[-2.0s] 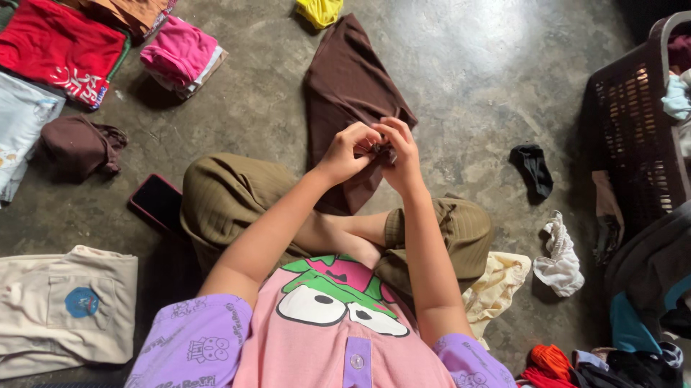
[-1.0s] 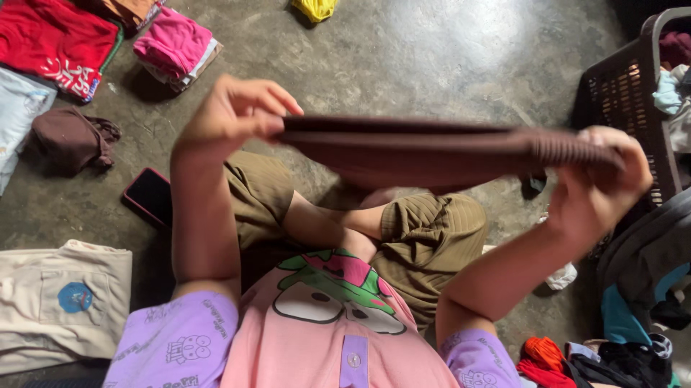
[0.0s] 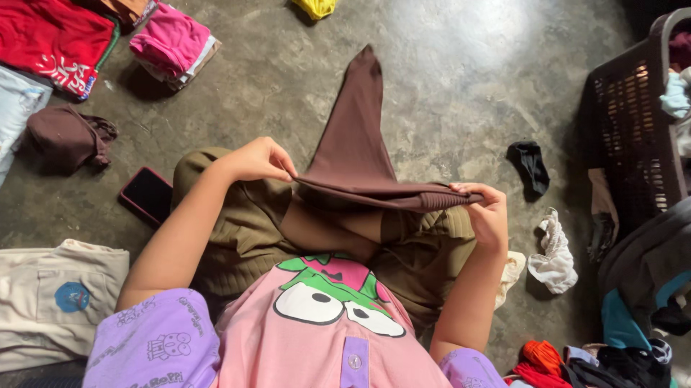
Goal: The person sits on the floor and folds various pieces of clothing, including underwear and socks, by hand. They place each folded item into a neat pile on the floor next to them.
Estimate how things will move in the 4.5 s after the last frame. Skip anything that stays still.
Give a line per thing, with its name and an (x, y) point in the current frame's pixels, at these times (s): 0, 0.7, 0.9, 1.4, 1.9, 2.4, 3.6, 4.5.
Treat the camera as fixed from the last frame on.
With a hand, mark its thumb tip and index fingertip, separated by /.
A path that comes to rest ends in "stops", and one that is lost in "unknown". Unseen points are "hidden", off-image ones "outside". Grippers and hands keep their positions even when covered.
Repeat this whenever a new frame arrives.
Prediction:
brown headscarf: (362, 162) (376, 138) (373, 135) (369, 128) (372, 134) (375, 138) (400, 92) (367, 148)
left hand: (288, 177)/(295, 173) (323, 90)/(318, 73) (323, 109)/(337, 95) (325, 150)/(321, 139) (333, 132)/(323, 122) (335, 136)/(333, 132) (351, 90)/(338, 87) (336, 127)/(329, 115)
right hand: (466, 205)/(464, 190) (446, 114)/(470, 98) (394, 143)/(408, 129) (387, 157)/(389, 154) (398, 160)/(417, 165) (409, 161)/(425, 155) (460, 124)/(454, 119) (411, 164)/(422, 141)

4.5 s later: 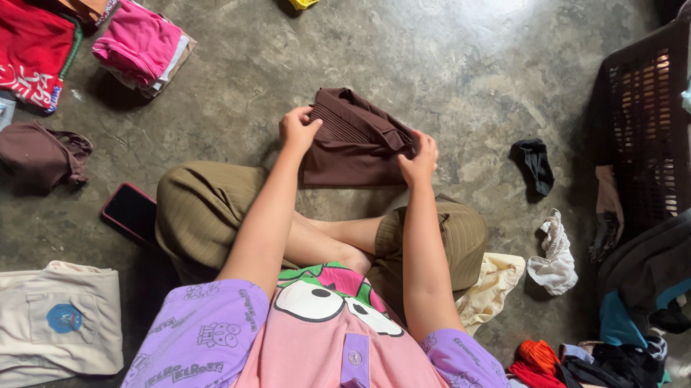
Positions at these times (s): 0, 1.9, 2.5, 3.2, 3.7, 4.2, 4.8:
brown headscarf: (356, 142) (369, 35) (372, 124) (382, 126) (360, 133) (345, 121) (364, 121)
left hand: (323, 121)/(315, 108) (116, 15)/(123, 15) (268, 181)/(274, 175) (316, 178)/(318, 170) (249, 223)/(267, 219) (305, 193)/(313, 183) (348, 186)/(340, 180)
right hand: (402, 157)/(414, 133) (557, 92)/(558, 72) (443, 173)/(441, 167) (367, 197)/(364, 178) (448, 167)/(486, 161) (403, 154)/(408, 133) (392, 84)/(376, 67)

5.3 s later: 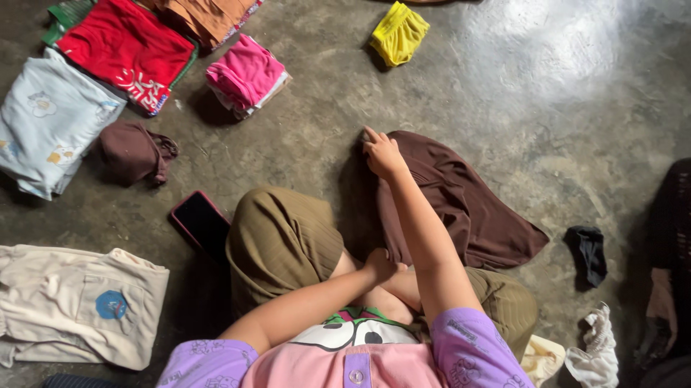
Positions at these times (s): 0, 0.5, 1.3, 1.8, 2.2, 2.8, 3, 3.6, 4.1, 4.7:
brown headscarf: (459, 205) (441, 202) (641, 146) (439, 221) (454, 223) (461, 173) (456, 168) (447, 182) (420, 211) (415, 203)
left hand: (404, 264)/(391, 264) (333, 239)/(338, 232) unknown
right hand: (370, 157)/(365, 151) (563, 230)/(596, 232) outside (529, 303)/(525, 290) (566, 249)/(558, 238) (454, 211)/(456, 206) (439, 210)/(452, 201) (467, 233)/(484, 213) (434, 236)/(446, 240) (429, 181)/(429, 179)

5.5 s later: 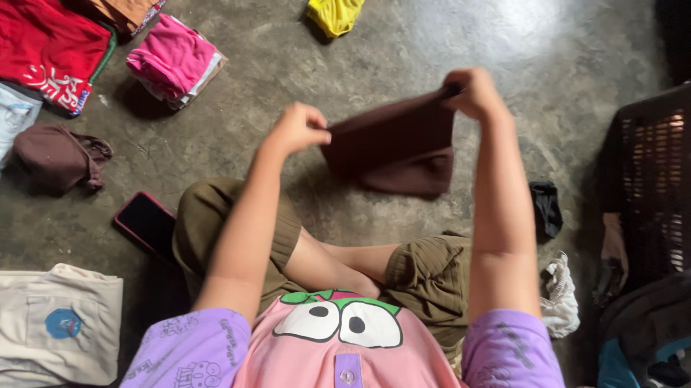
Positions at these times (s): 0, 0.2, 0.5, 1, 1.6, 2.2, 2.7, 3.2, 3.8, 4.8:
brown headscarf: (394, 140) (437, 84) (413, 107) (381, 183) (392, 170) (375, 158) (422, 177) (439, 157) (371, 162) (366, 153)
left hand: (328, 141)/(324, 130) (344, 99)/(347, 86) (322, 138)/(331, 137) (328, 155)/(334, 145) (352, 146)/(351, 125) (400, 221)/(412, 189) (420, 180)/(422, 172) (439, 138)/(439, 136) (332, 130)/(337, 135) (325, 115)/(322, 104)
right hand: (447, 104)/(444, 89) (508, 84)/(512, 75) (459, 165)/(455, 164) (439, 190)/(436, 181) (446, 176)/(453, 164) (424, 180)/(429, 182) (451, 205)/(457, 160) (459, 162)/(470, 140) (415, 134)/(426, 115) (411, 193)/(414, 184)

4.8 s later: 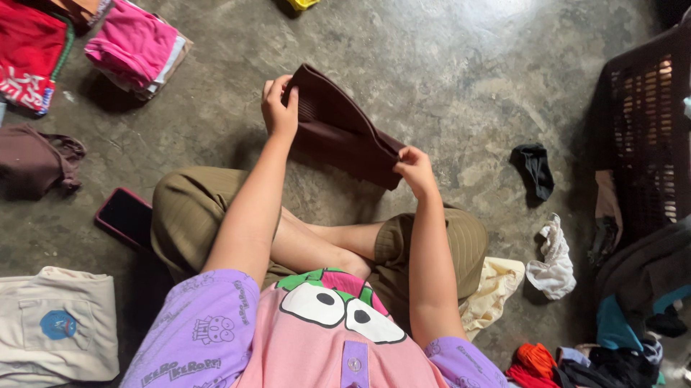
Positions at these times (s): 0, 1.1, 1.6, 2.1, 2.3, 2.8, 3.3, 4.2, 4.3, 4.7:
brown headscarf: (343, 127) (321, 136) (322, 132) (357, 70) (342, 134) (338, 147) (347, 137) (313, 134) (285, 122) (39, 104)
left hand: (296, 91)/(291, 79) (307, 141)/(286, 134) (308, 120)/(306, 131) (325, 84)/(330, 78) (327, 125)/(321, 119) (328, 154)/(310, 152) (332, 143)/(323, 127) (329, 128)/(334, 128) (307, 115)/(314, 114) (77, 123)/(90, 114)
right hand: (394, 165)/(397, 156) (346, 142)/(362, 137) (348, 127)/(346, 130) (382, 89)/(374, 92) (364, 133)/(363, 137) (351, 156)/(356, 157) (358, 155)/(367, 140) (315, 151)/(325, 122) (298, 145)/(308, 113) (171, 225)/(153, 188)

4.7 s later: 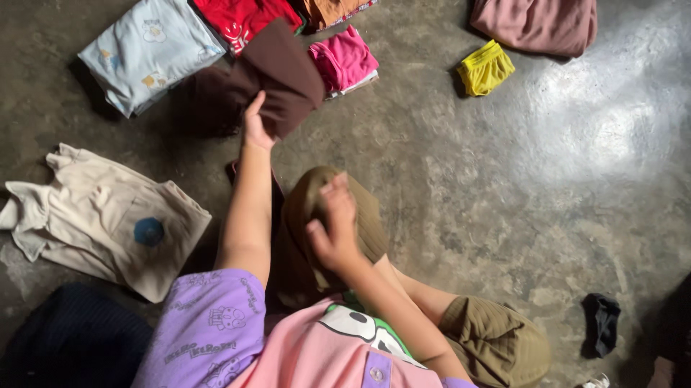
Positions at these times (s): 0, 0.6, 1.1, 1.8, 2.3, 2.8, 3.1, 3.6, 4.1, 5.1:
brown headscarf: (279, 78) (284, 99) (287, 92) (291, 103) stops
white underwear: (597, 383) (597, 383) (597, 383) (597, 383) (597, 383) outside outside (474, 275) (466, 252) (490, 298)
left hand: (267, 95)/(277, 93) (265, 104)/(274, 105) (277, 106)/(246, 103) (483, 304)/(505, 287) (497, 335)/(511, 327) (493, 298)/(504, 290) (469, 279)/(479, 272) (427, 241)/(436, 223) (419, 208)/(422, 178) (441, 195)/(439, 205)
right hand: (314, 219)/(328, 185) (287, 174)/(284, 133) (304, 176)/(300, 144) (492, 307)/(505, 299) outside outside (557, 359)/(565, 359) (443, 272)/(452, 254) (477, 280)/(479, 269) (514, 316)/(509, 322)

